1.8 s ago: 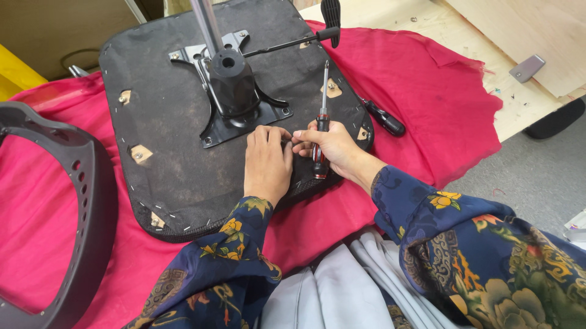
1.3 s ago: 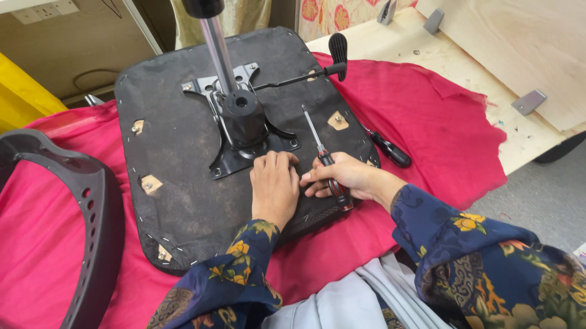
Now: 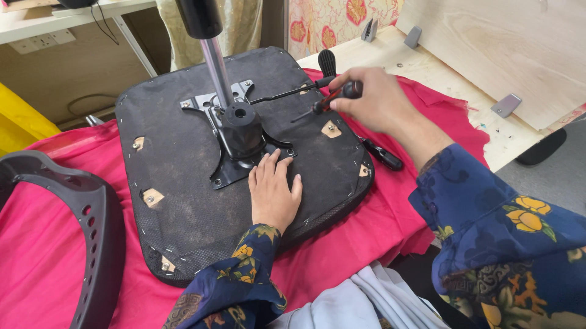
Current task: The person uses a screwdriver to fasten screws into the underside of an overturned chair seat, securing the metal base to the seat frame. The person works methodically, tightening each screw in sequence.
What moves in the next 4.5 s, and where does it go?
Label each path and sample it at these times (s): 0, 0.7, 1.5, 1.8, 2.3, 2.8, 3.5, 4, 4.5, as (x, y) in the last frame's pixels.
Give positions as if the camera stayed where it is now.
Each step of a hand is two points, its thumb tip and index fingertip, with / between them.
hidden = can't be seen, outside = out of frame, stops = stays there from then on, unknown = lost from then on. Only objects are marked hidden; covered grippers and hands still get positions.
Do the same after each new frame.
red and black screwdriver: (323, 104) (352, 92) (348, 92) (350, 91) (343, 89) (341, 92) (340, 91) stops
right hand: (334, 108)/(336, 90) (354, 71)/(366, 65) (349, 73)/(361, 65) (353, 71)/(359, 49) (344, 57)/(349, 39) (338, 56)/(344, 48) (341, 55)/(347, 49) (333, 60)/(340, 51) (339, 61)/(342, 46)

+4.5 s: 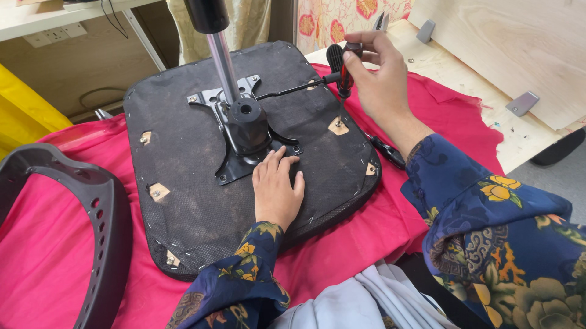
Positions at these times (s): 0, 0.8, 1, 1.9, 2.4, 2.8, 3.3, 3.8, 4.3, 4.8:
right hand: (349, 55)/(352, 39) (351, 51)/(354, 39) (358, 46)/(354, 31) (352, 50)/(353, 40) (353, 51)/(360, 44) (354, 54)/(358, 44) (358, 50)/(360, 41) (365, 49)/(359, 40) (362, 50)/(364, 39) (357, 53)/(359, 45)

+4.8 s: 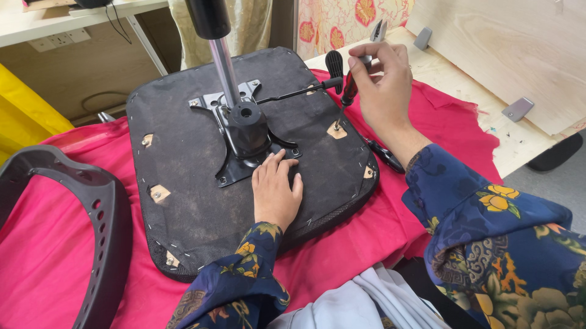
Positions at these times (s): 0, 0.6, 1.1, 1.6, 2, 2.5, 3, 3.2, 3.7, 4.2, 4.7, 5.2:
left hand: (298, 176)/(293, 162) (298, 175)/(294, 160) (299, 175)/(294, 161) (298, 175)/(294, 160) (298, 175)/(293, 160) (332, 147)/(320, 122) (330, 136)/(331, 124) (331, 133)/(334, 124) (335, 134)/(329, 127) (340, 137)/(330, 135) (329, 170)/(329, 146) (294, 196)/(283, 169)
right hand: (353, 59)/(355, 51) (351, 56)/(355, 45) (352, 52)/(355, 43) (352, 56)/(356, 46) (348, 56)/(354, 47) (355, 61)/(352, 51) (352, 66)/(350, 58) (353, 63)/(353, 46) (351, 64)/(348, 53) (352, 59)/(346, 49) (347, 57)/(343, 45) (344, 66)/(346, 53)

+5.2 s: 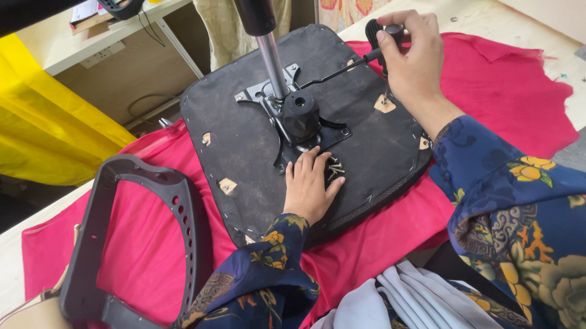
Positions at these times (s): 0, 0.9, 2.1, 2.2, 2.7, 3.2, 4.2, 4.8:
red and black screwdriver: (387, 64) (390, 59) (389, 58) (386, 61) (386, 58) (385, 58) (417, 56) (402, 111)
small metal screw: (385, 101) (379, 99) (377, 104) (376, 105) (376, 103) (376, 103) (375, 112) hidden
left hand: (341, 179)/(327, 153) (374, 125)/(371, 101) (377, 113)/(370, 109) (379, 113)/(369, 109) (374, 113)/(376, 107) (379, 114)/(371, 109) (374, 116)/(378, 108) (380, 108)/(374, 109)
right hand: (385, 36)/(387, 22) (396, 33)/(399, 12) (396, 22)/(391, 12) (387, 27)/(388, 19) (389, 28)/(389, 15) (383, 27)/(386, 16) (444, 19)/(463, 18) (393, 128)/(395, 105)

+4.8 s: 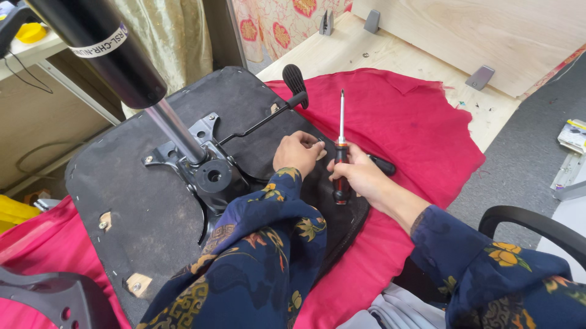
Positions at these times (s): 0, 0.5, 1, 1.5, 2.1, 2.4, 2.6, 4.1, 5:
red and black screwdriver: (342, 149) (333, 157) (331, 157) stops
right hand: (335, 169)/(333, 143) (326, 172)/(322, 161) (322, 175)/(321, 166) (322, 175)/(320, 166) (321, 178)/(321, 165) (322, 179)/(324, 166) (320, 178)/(321, 163) stops

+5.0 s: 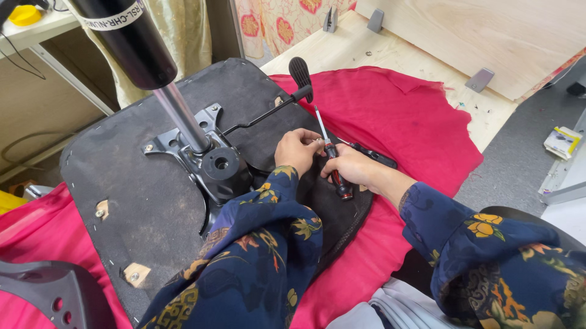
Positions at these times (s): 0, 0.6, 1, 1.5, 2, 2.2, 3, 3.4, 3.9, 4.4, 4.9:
red and black screwdriver: (331, 152) (331, 152) (334, 151) (328, 125) (320, 124) (321, 125) (317, 122) (321, 121) (316, 127) (320, 123) (325, 122)
left hand: (320, 141)/(317, 140) (316, 141)/(321, 137) (319, 143)/(316, 139) (314, 166)/(298, 145) (288, 222)/(265, 193) (289, 216)/(264, 193) (287, 216)/(272, 202) (286, 216)/(272, 202) (289, 216)/(272, 202) (295, 220)/(272, 201) (288, 217)/(275, 207)
right hand: (324, 170)/(322, 157) (326, 169)/(321, 157) (325, 163)/(326, 157) (313, 140)/(329, 131) (317, 138)/(324, 129) (311, 141)/(323, 129) (317, 133)/(325, 125) (315, 137)/(327, 126) (316, 139)/(321, 130) (318, 136)/(323, 126) (319, 134)/(328, 127)

